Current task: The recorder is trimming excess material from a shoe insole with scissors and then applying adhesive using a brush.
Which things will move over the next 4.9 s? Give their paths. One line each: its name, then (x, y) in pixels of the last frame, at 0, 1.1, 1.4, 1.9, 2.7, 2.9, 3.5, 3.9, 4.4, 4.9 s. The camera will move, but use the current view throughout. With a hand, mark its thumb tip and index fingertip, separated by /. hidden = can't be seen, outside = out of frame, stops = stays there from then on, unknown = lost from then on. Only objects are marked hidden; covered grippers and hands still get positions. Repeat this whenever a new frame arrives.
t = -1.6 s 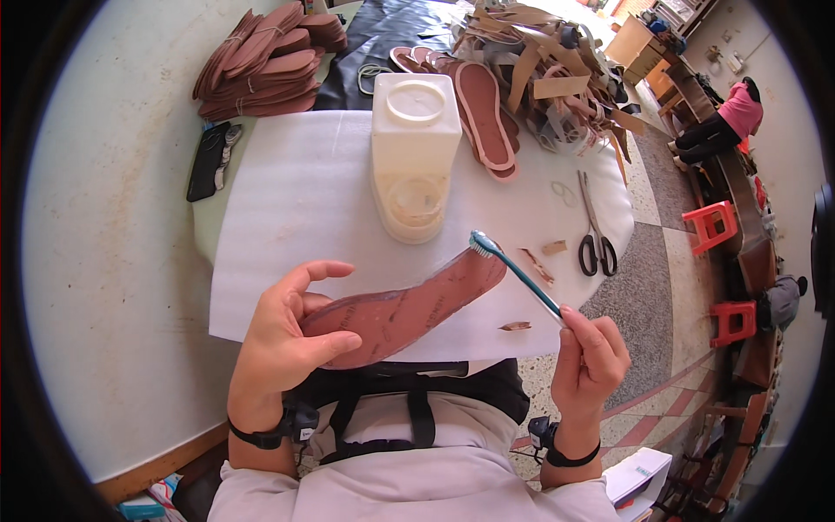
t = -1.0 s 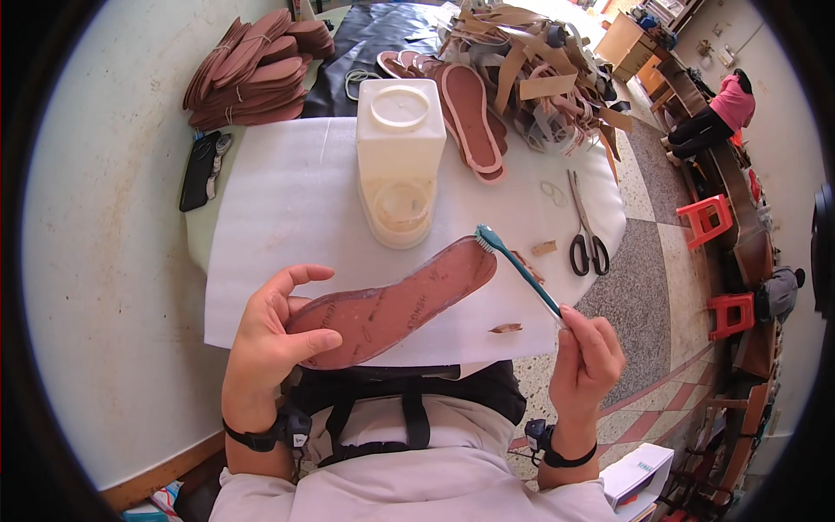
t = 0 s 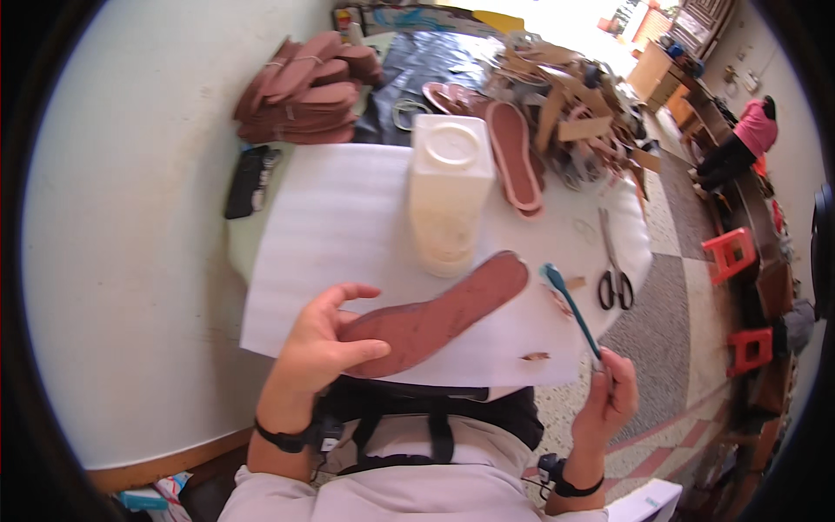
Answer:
reddish-brown shoe insole: (433, 321) (416, 309) (409, 303) (354, 285) (304, 268) (319, 278) (339, 295) (341, 299) (341, 298) (334, 302)
teal toothbrush: (575, 312) (581, 306) (570, 309) (566, 300) (564, 297) (566, 298) (559, 300) (559, 302) (552, 307) (519, 265)
left hand: (384, 351)/(371, 292) (369, 342)/(353, 283) (360, 329)/(343, 277) (309, 306)/(276, 251) (244, 272)/(233, 242) (254, 270)/(249, 237) (322, 258)/(307, 232) (321, 264)/(319, 236) (319, 247)/(323, 221) (322, 249)/(336, 222)
right hand: (598, 371)/(602, 354) (599, 361)/(602, 345) (592, 366)/(593, 348) (594, 359)/(593, 343) (591, 358)/(588, 341) (593, 356)/(591, 341) (589, 359)/(586, 342) (587, 358)/(584, 342) (584, 361)/(580, 346) (558, 303)/(556, 286)

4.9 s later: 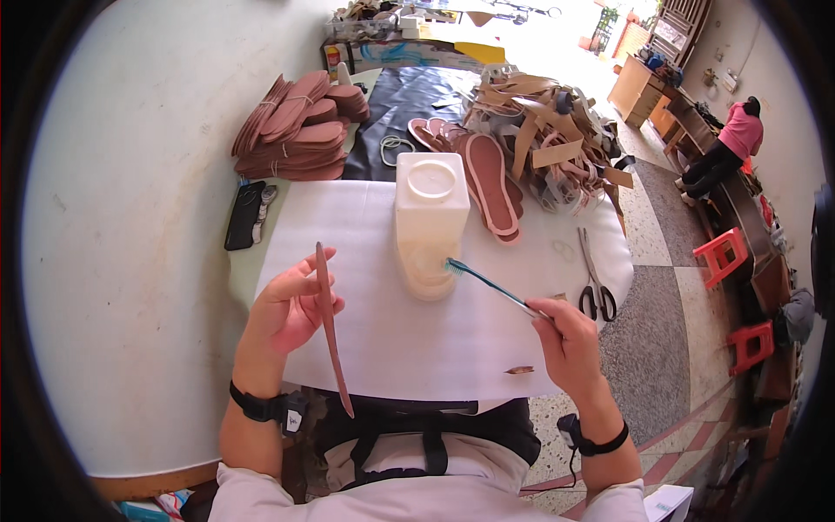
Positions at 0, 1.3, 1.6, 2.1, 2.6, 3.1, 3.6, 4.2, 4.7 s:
reddish-brown shoe insole: (329, 326) (363, 378) (371, 379) (364, 345) (321, 341) (346, 340) (360, 344) (376, 343) (380, 361)
teal toothbrush: (498, 287) (488, 290) (488, 290) (488, 290) (484, 283) (485, 280) (484, 275) (494, 276) (481, 341)
left hand: (317, 277)/(329, 253) (362, 359)/(418, 303) (370, 362)/(427, 302) (376, 352)/(348, 275) (308, 320)/(293, 276) (339, 318)/(319, 280) (351, 321)/(327, 280) (371, 320)/(341, 276) (377, 313)/(376, 279)
right hand: (538, 319)/(534, 304) (402, 363)/(376, 331) (405, 362)/(400, 355) (406, 327)/(405, 297) (513, 317)/(519, 301) (518, 308)/(517, 299) (526, 297)/(518, 282) (541, 307)/(532, 289) (539, 357)/(530, 342)

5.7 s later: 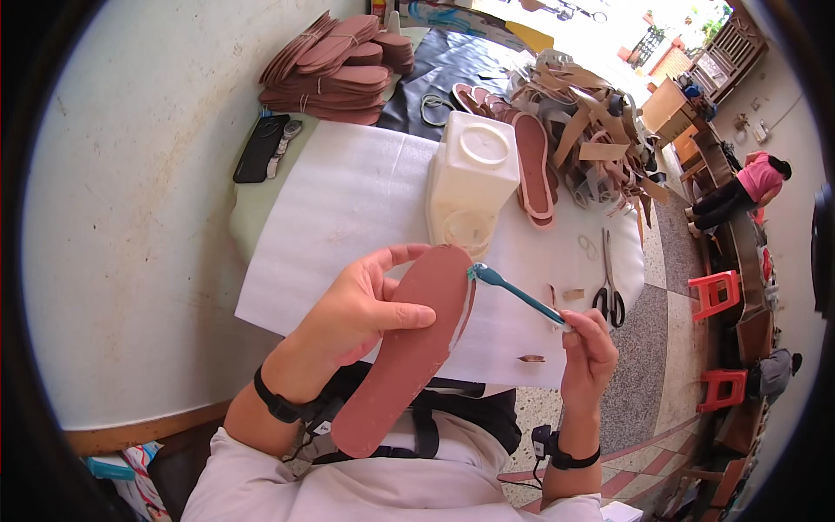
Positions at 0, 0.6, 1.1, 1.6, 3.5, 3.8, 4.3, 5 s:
reddish-brown shoe insole: (410, 348) (414, 351) (413, 347) (411, 344) (373, 275) (351, 257) (333, 257) (346, 260)
teal toothbrush: (524, 296) (486, 307) (510, 291) (529, 303) (539, 277) (515, 256) (515, 260) (514, 264)
left hand: (426, 314)/(427, 254) (439, 326)/(423, 252) (436, 329)/(419, 252) (431, 324)/(411, 249) (354, 236)/(350, 201) (321, 234)/(305, 204) (288, 239)/(274, 208) (305, 248)/(289, 215)
right hand: (565, 330)/(563, 313) (546, 339)/(542, 319) (554, 339)/(554, 316) (568, 348)/(570, 327) (577, 327)/(574, 310) (553, 288)/(548, 276) (552, 295)/(548, 283) (555, 300)/(552, 289)

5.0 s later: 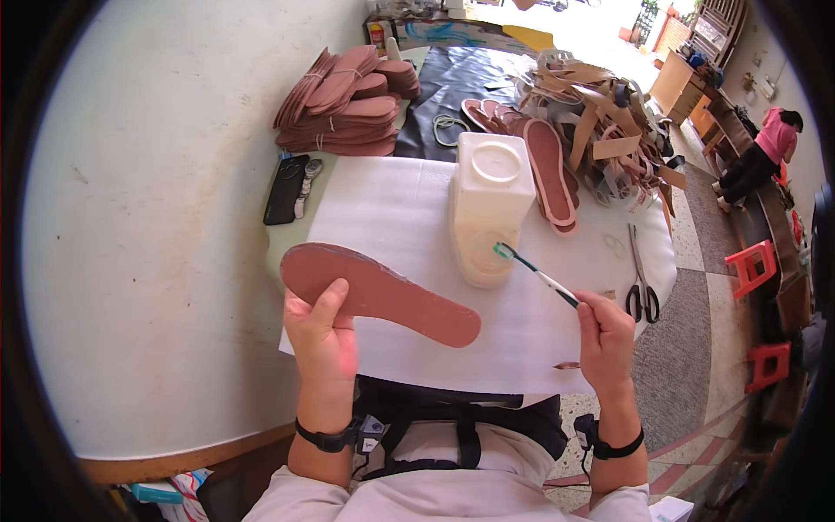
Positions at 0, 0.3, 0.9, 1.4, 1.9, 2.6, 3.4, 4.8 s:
reddish-brown shoe insole: (378, 291) (388, 294) (417, 324) (414, 322) (408, 318) (412, 313) (422, 323) (393, 290)
teal toothbrush: (541, 275) (555, 268) (513, 323) (500, 347) (494, 372) (494, 373) (503, 337) (568, 294)
left hand: (338, 284)/(320, 254) (357, 282)/(336, 254) (400, 275)/(394, 245) (400, 264)/(406, 240) (397, 260)/(409, 243) (402, 256)/(412, 237) (412, 261)/(423, 245) (354, 302)/(377, 250)
right hand: (585, 306)/(581, 296) (595, 312)/(591, 297) (576, 342)/(568, 327) (565, 358)/(555, 343) (562, 374)/(550, 361) (561, 377)/(548, 363) (565, 349)/(555, 336) (608, 341)/(604, 326)

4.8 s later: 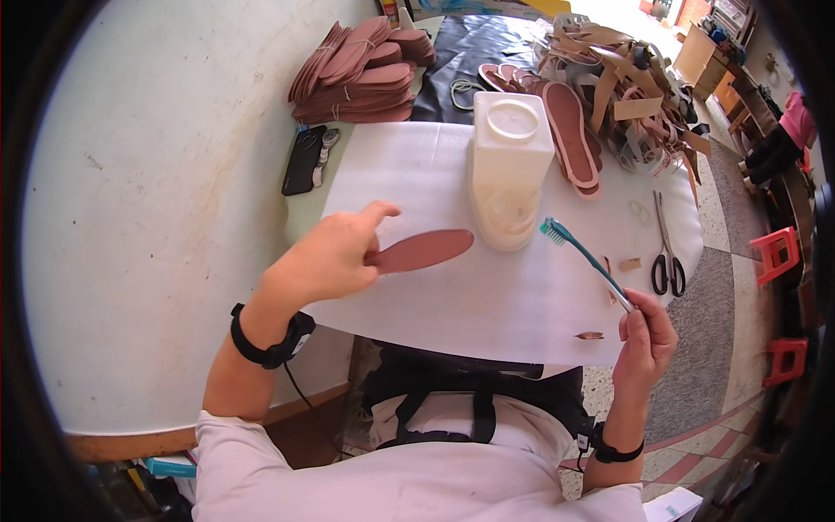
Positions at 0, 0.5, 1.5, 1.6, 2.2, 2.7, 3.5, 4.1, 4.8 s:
reddish-brown shoe insole: (411, 253) (382, 248) (333, 229) (332, 229) (330, 221) (421, 272) (465, 319) (464, 319) (457, 315)
teal toothbrush: (591, 260) (584, 241) (565, 229) (563, 228) (565, 228) (565, 234) (527, 250) (548, 237) (554, 252)
left hand: (371, 266)/(394, 213) (318, 252)/(332, 193) (310, 212)/(265, 157) (310, 211)/(263, 160) (331, 216)/(284, 185) (413, 257)/(386, 213) (474, 305)/(456, 239) (470, 310)/(454, 242) (460, 294)/(451, 233)
right hand: (632, 311)/(628, 294) (633, 288)/(627, 270) (605, 263)/(601, 255) (606, 264)/(602, 256) (609, 264)/(605, 254) (616, 264)/(611, 255) (591, 285)/(587, 263) (604, 278)/(602, 259) (605, 299)/(605, 278)

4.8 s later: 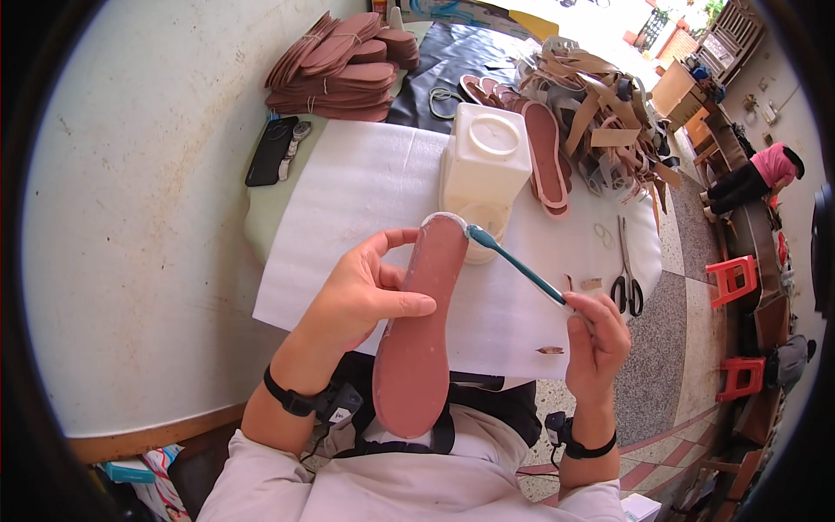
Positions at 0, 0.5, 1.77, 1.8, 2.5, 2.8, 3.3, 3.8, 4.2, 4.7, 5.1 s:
reddish-brown shoe insole: (423, 325) (422, 320) (423, 314) (422, 314) (417, 302) (412, 294) (410, 279) (421, 295) (425, 296) (408, 252) (407, 232)
teal toothbrush: (522, 268) (514, 296) (509, 314) (508, 315) (498, 343) (498, 361) (488, 383) (512, 348) (513, 332) (500, 355) (498, 353)
left hand: (429, 305)/(419, 241) (428, 297)/(420, 237) (428, 286)/(421, 234) (429, 286)/(422, 234) (423, 261)/(421, 223) (420, 246)/(418, 214) (413, 226)/(411, 204) (425, 244)/(429, 213) (431, 246)/(429, 213) (400, 201)/(387, 185) (381, 187)/(367, 174)
right hand: (570, 316)/(571, 296) (562, 340)/(561, 322) (558, 351)/(558, 334) (558, 352)/(557, 335) (549, 375)/(547, 358) (551, 387)/(548, 372) (550, 399)/(546, 385) (562, 374)/(559, 359) (561, 366)/(561, 350) (547, 388)/(548, 372) (539, 387)/(545, 372)

